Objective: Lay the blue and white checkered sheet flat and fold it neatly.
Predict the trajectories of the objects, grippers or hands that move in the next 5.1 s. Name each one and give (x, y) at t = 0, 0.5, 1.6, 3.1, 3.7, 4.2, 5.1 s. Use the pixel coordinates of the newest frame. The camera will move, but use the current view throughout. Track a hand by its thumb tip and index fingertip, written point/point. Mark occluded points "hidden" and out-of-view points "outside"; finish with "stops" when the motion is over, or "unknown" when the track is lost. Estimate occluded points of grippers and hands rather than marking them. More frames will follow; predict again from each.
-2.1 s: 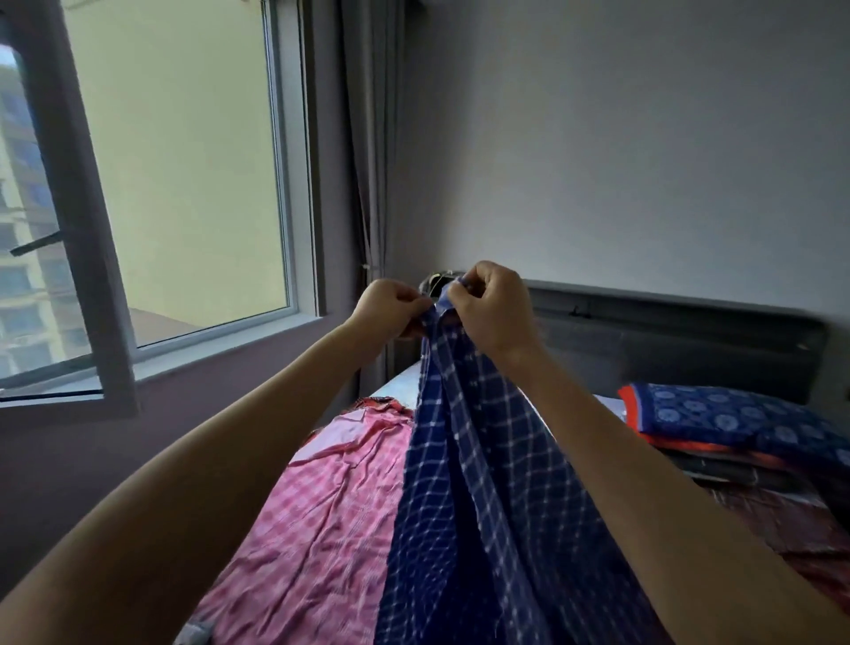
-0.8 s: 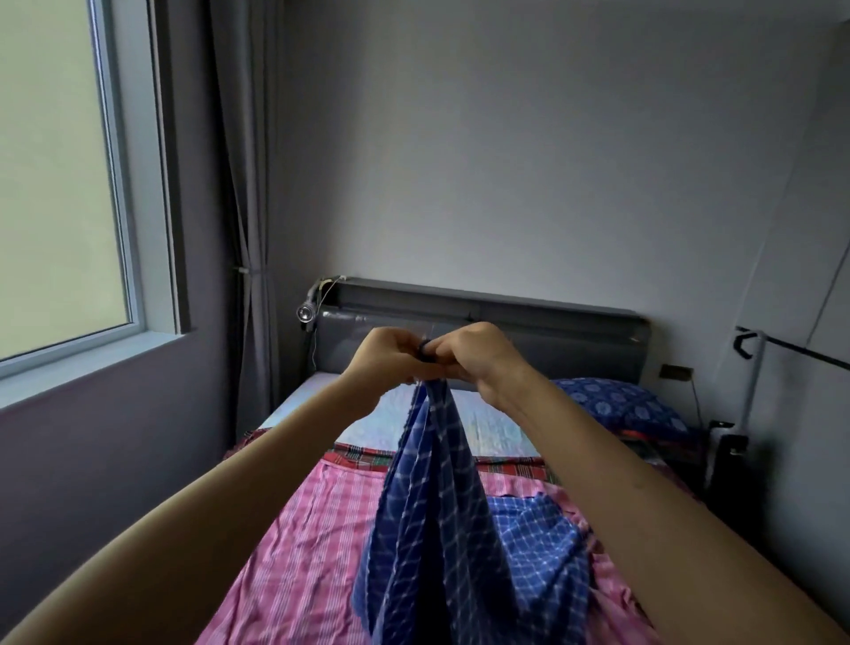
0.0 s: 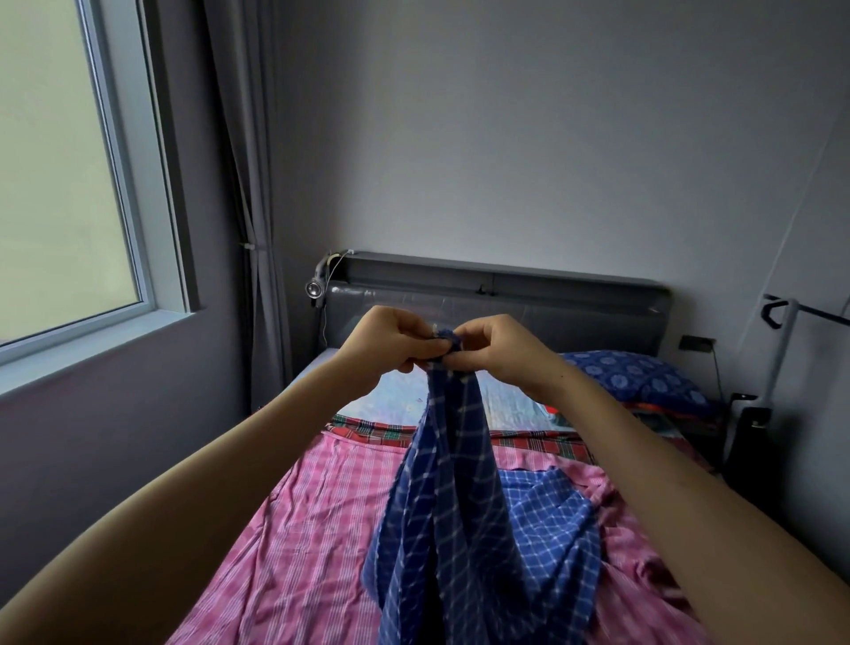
blue and white checkered sheet: (462, 525) (464, 522) (493, 439) (512, 494) (525, 486) (522, 478) (422, 402)
left hand: (445, 349)/(437, 349) (446, 325)/(440, 323) (489, 314)/(473, 324) (511, 342)/(497, 328) (458, 432)/(467, 426) (465, 446)/(466, 437) (398, 149)/(403, 133)
right hand: (441, 362)/(438, 357) (435, 336)/(440, 340) (471, 129)/(479, 148) (518, 293)/(525, 308) (548, 252)/(553, 270) (544, 239)/(550, 259) (594, 305)/(604, 315)

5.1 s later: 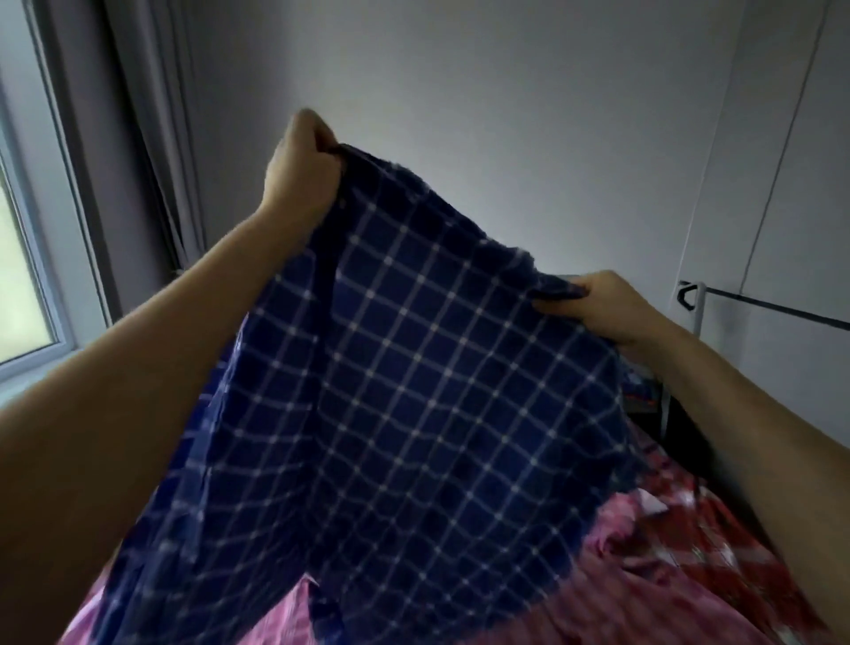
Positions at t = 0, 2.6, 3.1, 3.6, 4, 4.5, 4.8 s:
blue and white checkered sheet: (379, 412) (310, 436) (336, 618) outside (355, 639) (381, 610) (402, 609)
left hand: (330, 166)/(334, 151) (240, 382)/(235, 377) outside outside (442, 640)/outside (503, 630)/(500, 629) (509, 616)/(516, 618)
right hand: (529, 302)/(538, 310) (517, 397)/(528, 403) outside outside outside outside outside

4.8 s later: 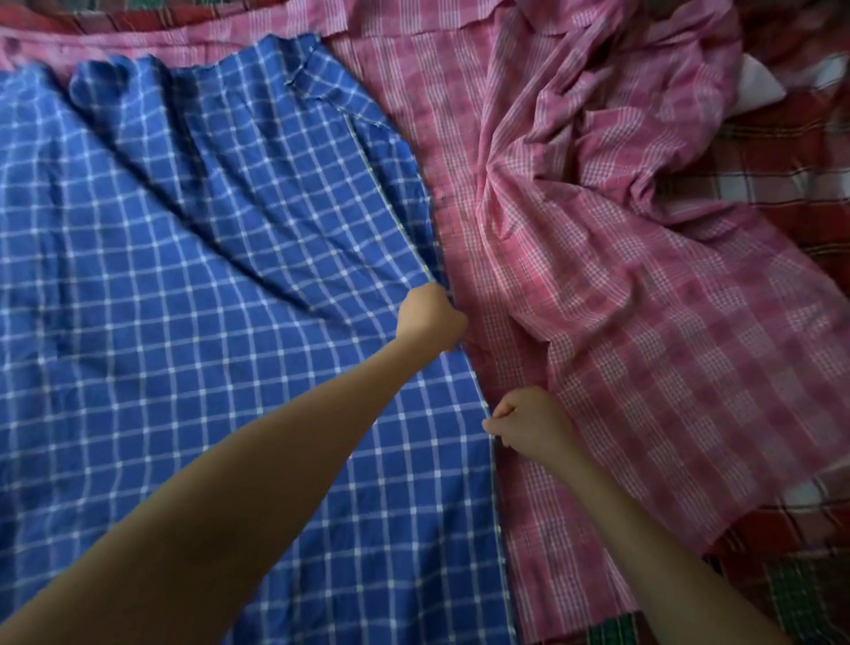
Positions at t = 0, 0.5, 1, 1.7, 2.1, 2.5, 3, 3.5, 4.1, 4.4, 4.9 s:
blue and white checkered sheet: (239, 326) (228, 311) (216, 224) (262, 223) (173, 268) outside hidden hidden hidden hidden hidden
left hand: (437, 324)/(447, 333) (401, 271)/(403, 285) (342, 162)/(349, 159) (329, 115)/(348, 115) (285, 92)/(305, 104) outside unknown
right hand: (487, 421)/(502, 436) (474, 322)/(483, 324) (457, 231)/(449, 203) (465, 221)/(461, 223) (280, 169)/(294, 128) (228, 150)/(242, 169) (41, 43)/outside unknown

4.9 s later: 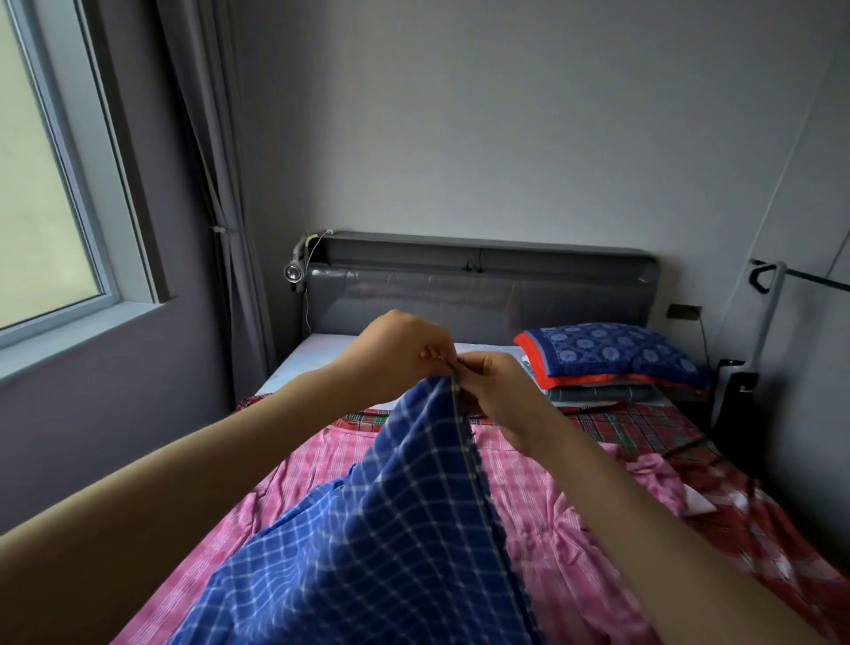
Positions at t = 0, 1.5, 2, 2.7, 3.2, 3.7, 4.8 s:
blue and white checkered sheet: (385, 539) (401, 535) (383, 573) outside outside (372, 629) (434, 529)
left hand: (450, 362)/(454, 357) (424, 360)/(419, 369) (441, 378)/(434, 384) (411, 623)/(406, 632) (397, 623)/(387, 636) (431, 376)/(416, 399) (452, 343)/(433, 313)
right hand: (437, 358)/(432, 385) (469, 385)/(469, 391) (517, 441)/(528, 463) outside outside (504, 434)/(512, 440) (442, 288)/(437, 289)

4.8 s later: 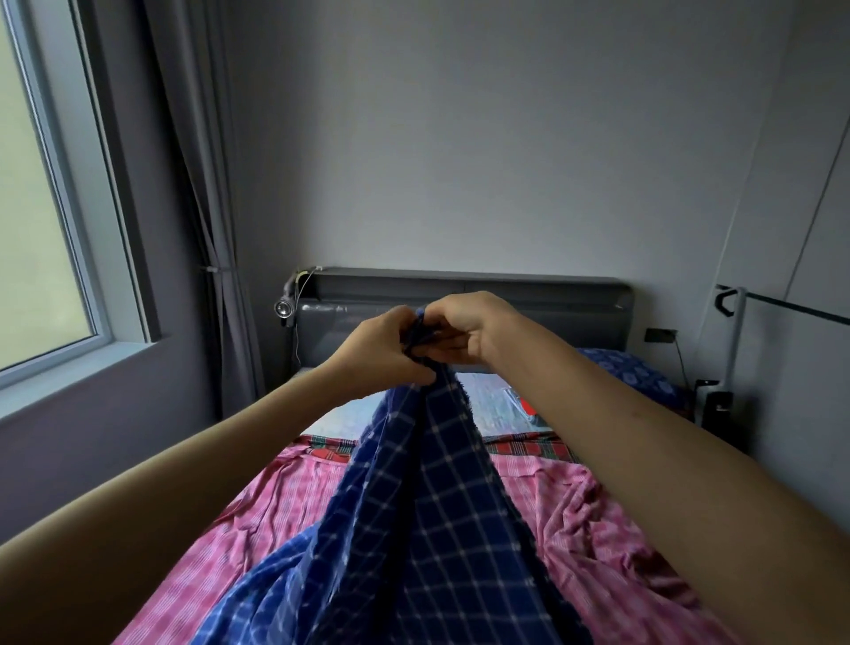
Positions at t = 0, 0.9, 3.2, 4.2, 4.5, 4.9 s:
blue and white checkered sheet: (418, 532) (351, 390) (393, 558) outside outside outside
left hand: (431, 373)/(414, 347) (320, 158)/(314, 133) (110, 620)/(77, 625) (215, 632)/(228, 629) (254, 586)/(259, 580) (282, 555)/(290, 533)
right hand: (422, 326)/(418, 327) (514, 388)/(518, 395) (595, 540)/(594, 540) (442, 574)/(429, 585) (382, 567)/(375, 566) (350, 566)/(349, 532)

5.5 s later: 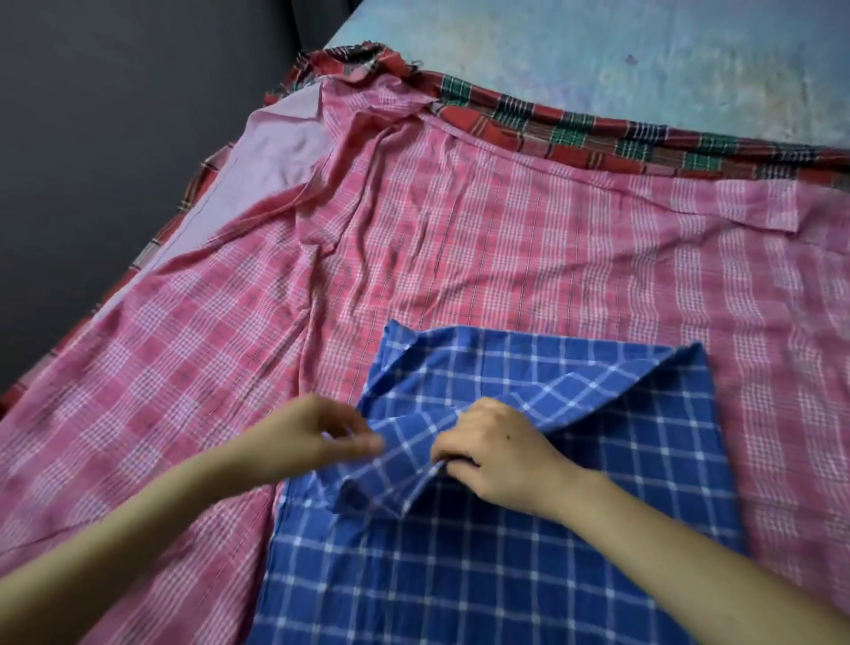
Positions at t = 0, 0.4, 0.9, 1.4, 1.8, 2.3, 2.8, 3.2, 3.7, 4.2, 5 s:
blue and white checkered sheet: (498, 532) (500, 523) (492, 510) (491, 505) (492, 519) (489, 525) (478, 474) (507, 476) (485, 488) (479, 565) (496, 483)
left hand: (392, 447)/(375, 457) (420, 341)/(420, 319) (383, 306)/(378, 313) (365, 282)/(363, 294) (355, 502)/(395, 472) (354, 406)/(369, 389) (359, 307)/(357, 314) (353, 312)/(346, 305) (366, 318)/(337, 304) outside/(327, 641) (354, 292)/(341, 288)
right hand: (442, 458)/(436, 463) (485, 458)/(464, 455) (509, 432)/(523, 350) (507, 430)/(522, 349) (512, 418)/(525, 355) (604, 380)/(592, 377) (636, 372)/(640, 348) (724, 333)/(793, 332) (693, 361)/(692, 322) outside (752, 338)/(758, 334)

